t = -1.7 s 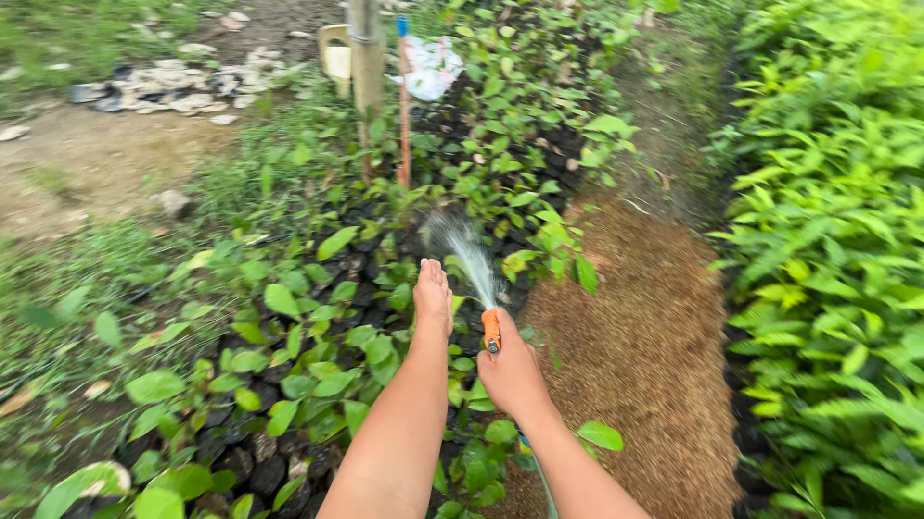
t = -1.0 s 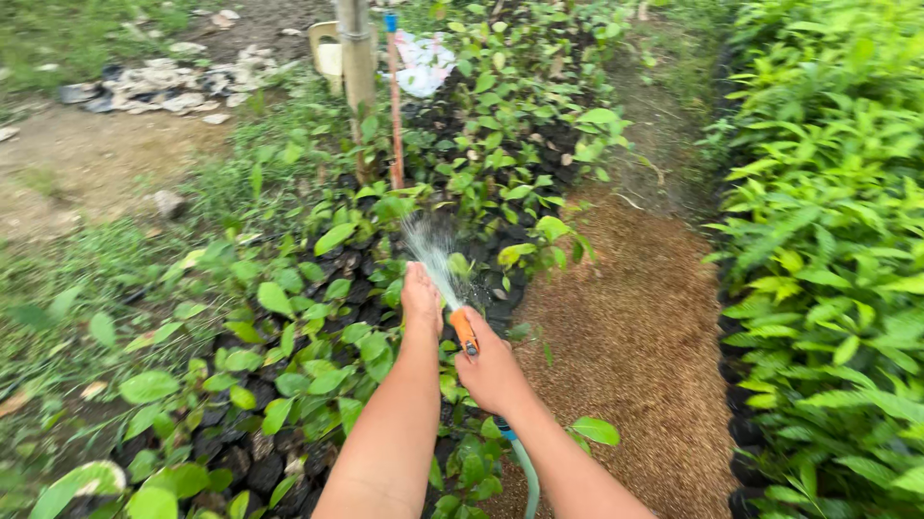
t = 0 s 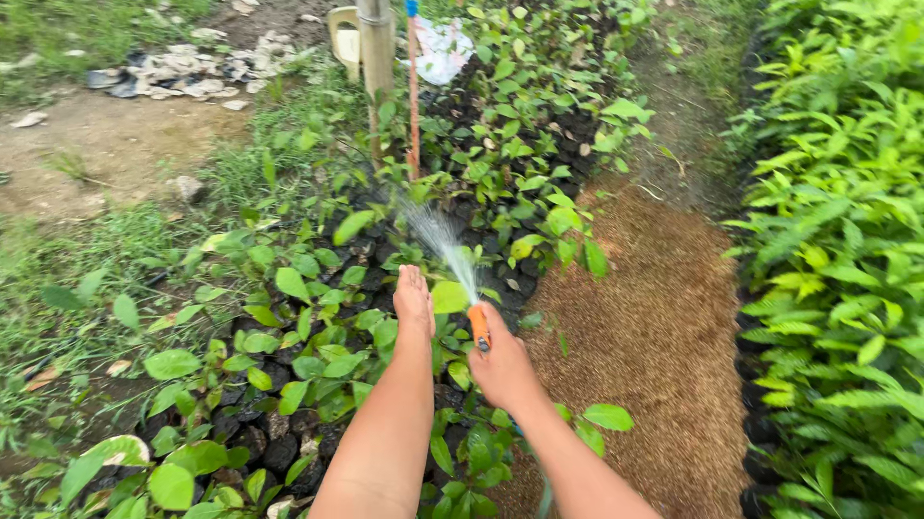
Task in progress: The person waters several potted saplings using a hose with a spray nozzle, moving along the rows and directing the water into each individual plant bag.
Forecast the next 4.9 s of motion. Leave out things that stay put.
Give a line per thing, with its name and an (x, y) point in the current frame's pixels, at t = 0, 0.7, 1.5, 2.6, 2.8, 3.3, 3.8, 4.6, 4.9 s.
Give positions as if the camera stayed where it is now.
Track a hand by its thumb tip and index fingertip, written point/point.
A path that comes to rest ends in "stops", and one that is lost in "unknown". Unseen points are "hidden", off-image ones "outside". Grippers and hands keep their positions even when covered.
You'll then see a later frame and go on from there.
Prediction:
orange spray nozzle with green hose: (479, 326) (536, 395) (408, 415) (381, 406) (411, 409) (357, 435) (304, 450) (270, 489) (258, 492)
left hand: (402, 269)/(411, 265) (438, 304)/(449, 294) (314, 335)/(324, 319) (304, 329)/(319, 314) (345, 323)/(359, 309) (303, 337)/(319, 322) (230, 373)/(250, 358) (202, 400)/(226, 381) (199, 400)/(223, 381)
right hand: (477, 351)/(486, 302) (537, 424)/(538, 364) (414, 450)/(407, 382) (380, 439)/(391, 371) (409, 441)/(418, 376) (359, 472)/(353, 406) (307, 484)/(313, 409) outside/(268, 447) outside/(256, 451)

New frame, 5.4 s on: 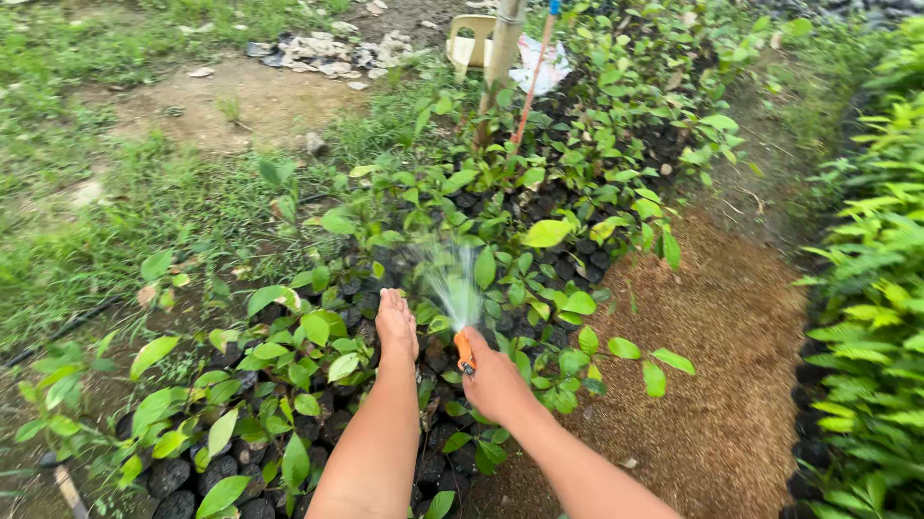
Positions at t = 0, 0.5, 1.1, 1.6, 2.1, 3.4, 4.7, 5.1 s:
orange spray nozzle with green hose: (463, 352) (505, 358) (562, 356) (591, 457) (660, 516) (415, 466) (329, 470) (311, 478)
left hand: (382, 292)/(391, 289) (433, 289)/(442, 287) (498, 297)/(506, 296) (524, 340)/(528, 336) (541, 387)/(545, 375) (376, 362)/(391, 352) (281, 364)/(306, 349) (270, 372)/(293, 356)
right hand: (468, 378)/(470, 324) (505, 386)/(512, 335) (563, 379)/(563, 338) (595, 488)/(594, 430) outside/(675, 490) (419, 504)/(421, 428) (330, 509)/(335, 435) (310, 518)/(315, 434)

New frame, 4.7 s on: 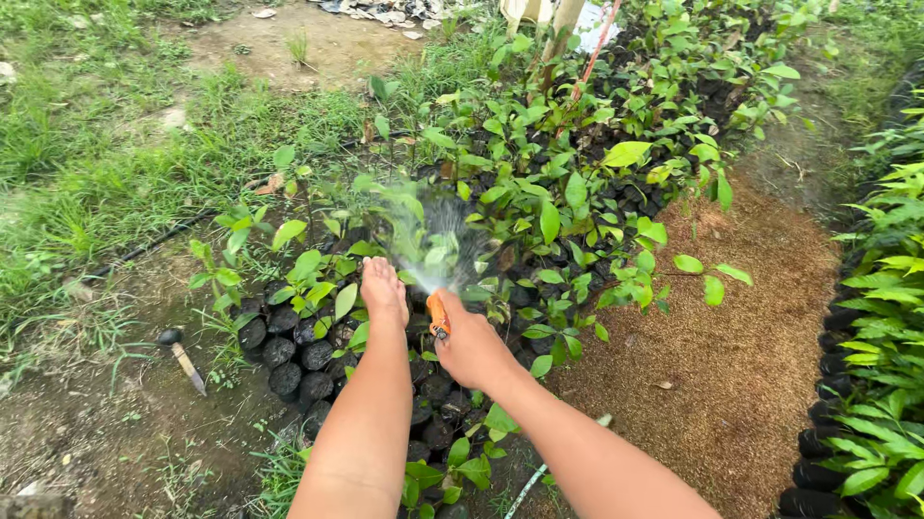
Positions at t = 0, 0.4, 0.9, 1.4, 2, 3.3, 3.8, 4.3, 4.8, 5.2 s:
orange spray nozzle with green hose: (437, 314) (429, 313) (416, 326) (404, 344) (386, 351) (389, 367) (505, 387) (596, 439) (591, 508) outside
left hand: (364, 262)/(380, 257) (355, 268)/(368, 262) (329, 273)/(354, 271) (326, 290)/(342, 282) (305, 305)/(323, 297) (284, 323)/(306, 332) (434, 303)/(448, 311) (490, 327)/(502, 317) (474, 361)/(486, 351) (437, 380)/(454, 370)
right hand: (439, 342)/(442, 289) (429, 341)/(433, 280) (421, 358)/(417, 302) (415, 372)/(403, 321) (398, 379)/(379, 321) (400, 391)/(384, 334) (507, 417)/(510, 354) (600, 469)/(599, 408) outside/(595, 466) outside/(532, 488)

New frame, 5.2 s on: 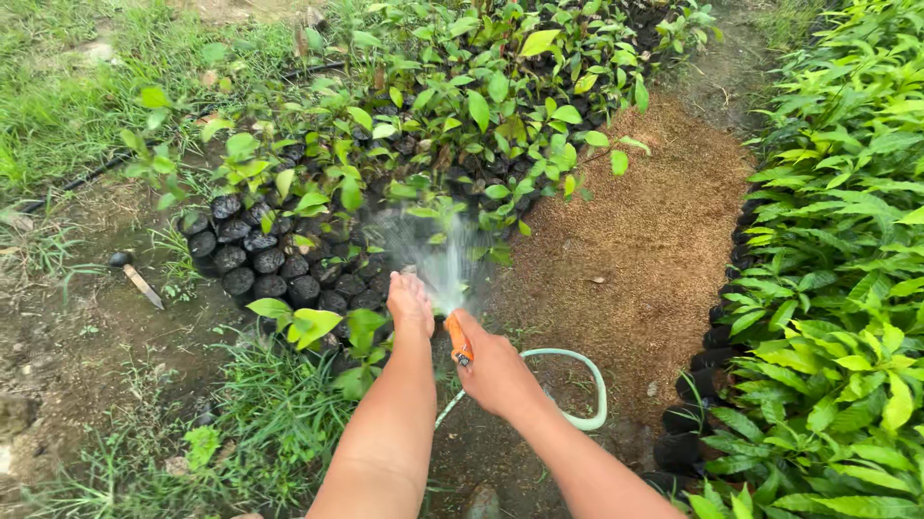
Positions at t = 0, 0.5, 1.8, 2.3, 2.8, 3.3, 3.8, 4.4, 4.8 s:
orange spray nozzle with green hose: (456, 339) (429, 355) (315, 293) (320, 269) (290, 255) (281, 257) (296, 246) (320, 252) (397, 265)
left hand: (393, 276)/(410, 271) (385, 280)/(406, 276) (277, 253)/(304, 246) (277, 228)/(303, 220) (262, 218)/(288, 211) (260, 205)/(285, 197) (275, 203)/(299, 195) (292, 202)/(315, 195) (366, 195)/(387, 193)
right hand: (462, 365)/(458, 306) (435, 384)/(435, 326) (316, 325)/(316, 261) (325, 297)/(316, 238) (294, 279)/(287, 226) (285, 283)/(280, 230) (299, 271)/(296, 219) (321, 277)/(322, 222) (396, 290)/(401, 240)

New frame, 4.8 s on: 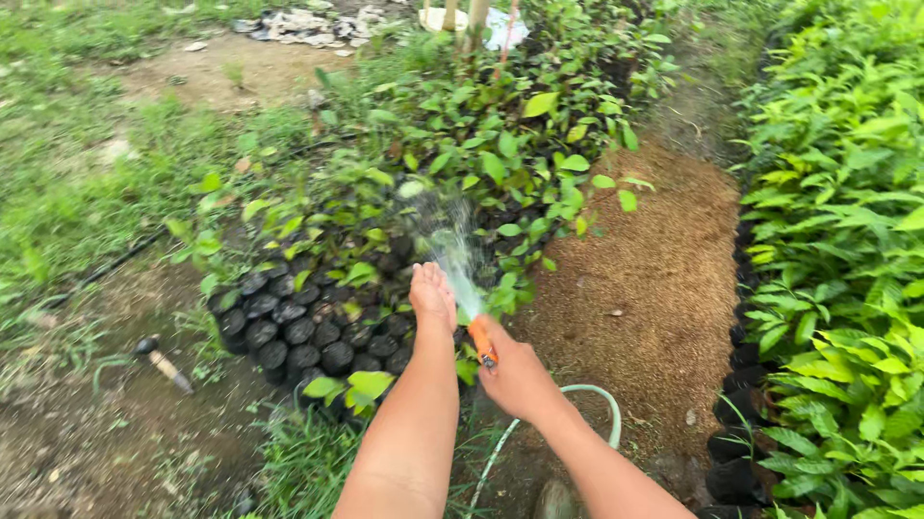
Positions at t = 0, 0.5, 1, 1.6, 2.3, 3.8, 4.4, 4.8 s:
orange spray nozzle with green hose: (481, 342) (620, 298) (653, 237) (657, 156) (695, 123) (687, 80) (632, 93) (621, 83)
left hand: (414, 267)/(430, 262) (524, 239)/(535, 241) (569, 204)/(579, 210) (595, 156)/(602, 162) (626, 142)/(625, 146) (620, 110)/(619, 112) (555, 107)/(561, 103) (540, 108)/(534, 112)
right hand: (483, 369)/(481, 315) (620, 323)/(621, 272) (653, 255)/(658, 219) (650, 165)/(657, 144) (690, 129)/(689, 115) (689, 89)/(682, 78) (637, 101)/(625, 85) (627, 92)/(615, 76)

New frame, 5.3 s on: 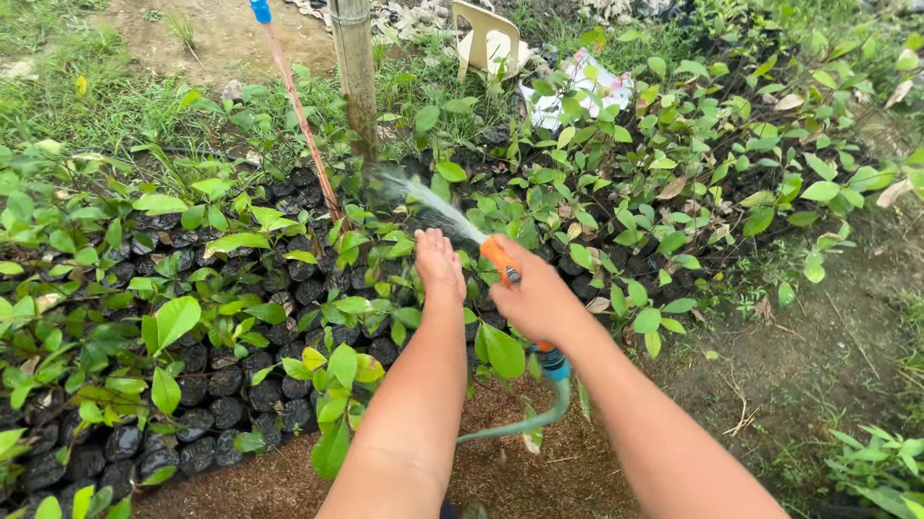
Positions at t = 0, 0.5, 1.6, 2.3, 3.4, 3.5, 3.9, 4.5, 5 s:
orange spray nozzle with green hose: (500, 261) (511, 287) (577, 276) (601, 281) (488, 330) (488, 350) (525, 408) (496, 416) (494, 359)
left hand: (417, 235)/(431, 229) (444, 230)/(464, 223) (519, 206)/(536, 204) (570, 199)/(589, 201) (471, 270)/(493, 268) (476, 284)/(502, 281) (524, 348)/(548, 351) (466, 340)/(484, 344) (453, 285)/(471, 287)
right hand: (497, 288)/(496, 233) (511, 317)/(509, 252) (565, 298)/(590, 253) (587, 304)/(621, 256) (481, 356)/(500, 305) (481, 377)/(502, 328) (517, 430)/(540, 385) (489, 443)/(498, 387) (492, 378)/(492, 340)

